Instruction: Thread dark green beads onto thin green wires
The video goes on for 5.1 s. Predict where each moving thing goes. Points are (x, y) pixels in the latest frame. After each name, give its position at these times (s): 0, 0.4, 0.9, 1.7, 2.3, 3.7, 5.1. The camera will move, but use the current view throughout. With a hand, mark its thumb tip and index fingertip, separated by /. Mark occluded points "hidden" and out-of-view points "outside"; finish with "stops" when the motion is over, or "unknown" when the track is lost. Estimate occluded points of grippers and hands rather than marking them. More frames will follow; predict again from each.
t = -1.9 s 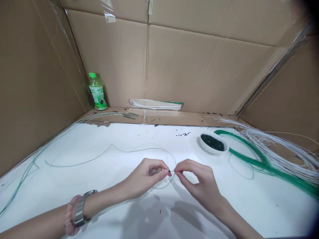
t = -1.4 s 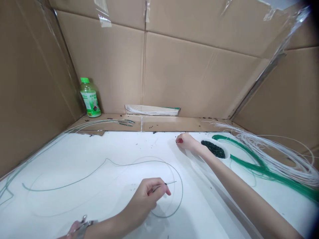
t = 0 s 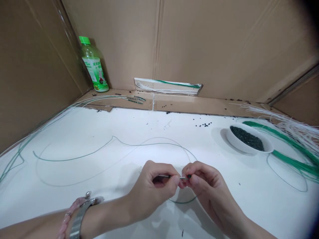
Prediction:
left hand: (179, 178)/(183, 194) (177, 172)/(177, 185) (165, 151)/(177, 152) (170, 173)/(172, 180) (168, 176)/(164, 187) (168, 177)/(161, 178) (164, 174)/(165, 178)
right hand: (189, 176)/(188, 177) (191, 171)/(191, 175) (173, 169)/(172, 174) (171, 174)/(169, 181) (171, 184)/(167, 168) (171, 183)/(179, 195) (172, 182)/(173, 193)

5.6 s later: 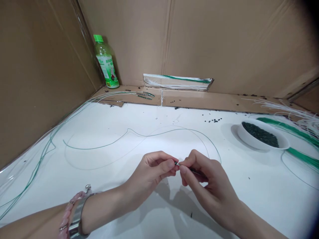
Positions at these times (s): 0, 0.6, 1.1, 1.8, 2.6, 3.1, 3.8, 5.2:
thin green wire: (145, 136) (145, 136) (145, 136) (145, 136) (144, 136) (145, 137) (146, 134) (151, 135)
left hand: (176, 159)/(177, 164) (177, 162)/(180, 164) (177, 163)/(179, 166) (176, 163)/(178, 165) (173, 164)/(177, 167) (171, 159)/(174, 165) (181, 147)/(180, 155) (202, 155)/(193, 156)
right hand: (182, 168)/(184, 178) (183, 168)/(187, 179) (187, 165)/(186, 174) (188, 167)/(187, 174) (186, 167)/(182, 172) (180, 166)/(175, 166) (190, 155)/(187, 161) (207, 166)/(213, 175)

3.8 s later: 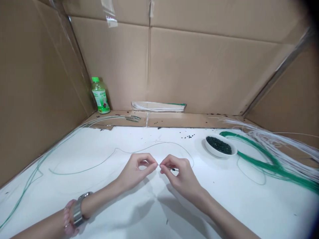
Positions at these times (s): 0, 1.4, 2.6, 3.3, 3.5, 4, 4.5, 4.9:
left hand: (157, 160)/(157, 167) (165, 163)/(163, 166) (164, 168)/(163, 171) (164, 169)/(164, 170) (166, 170)/(165, 172) (162, 166)/(163, 168) stops
right hand: (163, 166)/(161, 171) (172, 172)/(173, 177) (169, 175)/(171, 178) (168, 174)/(168, 177) (167, 174)/(170, 179) (171, 169)/(169, 173) (170, 170)/(169, 175) (171, 170)/(169, 177)

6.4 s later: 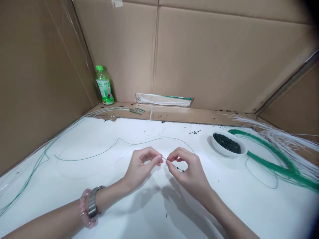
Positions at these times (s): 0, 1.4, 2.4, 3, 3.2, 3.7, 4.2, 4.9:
thin green wire: (132, 144) (151, 145) (148, 144) (134, 142) stops
left hand: (161, 154)/(161, 159) (192, 134)/(191, 131) (186, 133)/(181, 135) (168, 158)/(165, 159) stops
right hand: (171, 162)/(169, 165) (187, 148)/(188, 155) (192, 147)/(192, 153) (175, 161)/(175, 165) (173, 162)/(173, 167) (171, 164)/(172, 169) stops

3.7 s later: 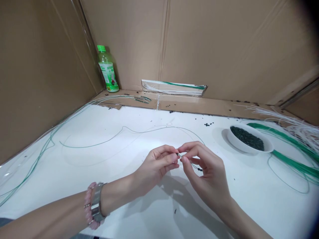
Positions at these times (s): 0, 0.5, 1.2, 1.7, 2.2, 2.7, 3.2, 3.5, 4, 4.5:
right hand: (183, 159)/(184, 165) (183, 160)/(185, 165) (183, 159)/(185, 165) (184, 158)/(186, 164) (184, 158)/(185, 163) (185, 156)/(183, 160) (185, 156)/(185, 162) (185, 158)/(185, 163) (182, 155)/(179, 159) (182, 154)/(179, 154)

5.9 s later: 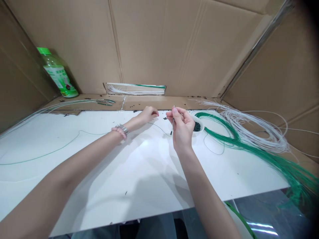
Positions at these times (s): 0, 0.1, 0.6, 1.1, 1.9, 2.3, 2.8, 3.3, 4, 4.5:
thin green wire: (95, 134) (92, 134) (84, 136) (84, 136) (85, 137) stops
right hand: (174, 108)/(173, 110) (169, 110)/(169, 112) (130, 138)/(130, 139) (127, 146)/(122, 150) (124, 149)/(122, 152) (124, 149)/(121, 151) (124, 148)/(122, 150) (125, 148)/(123, 152) (128, 144)/(125, 146) (128, 144)/(125, 147)

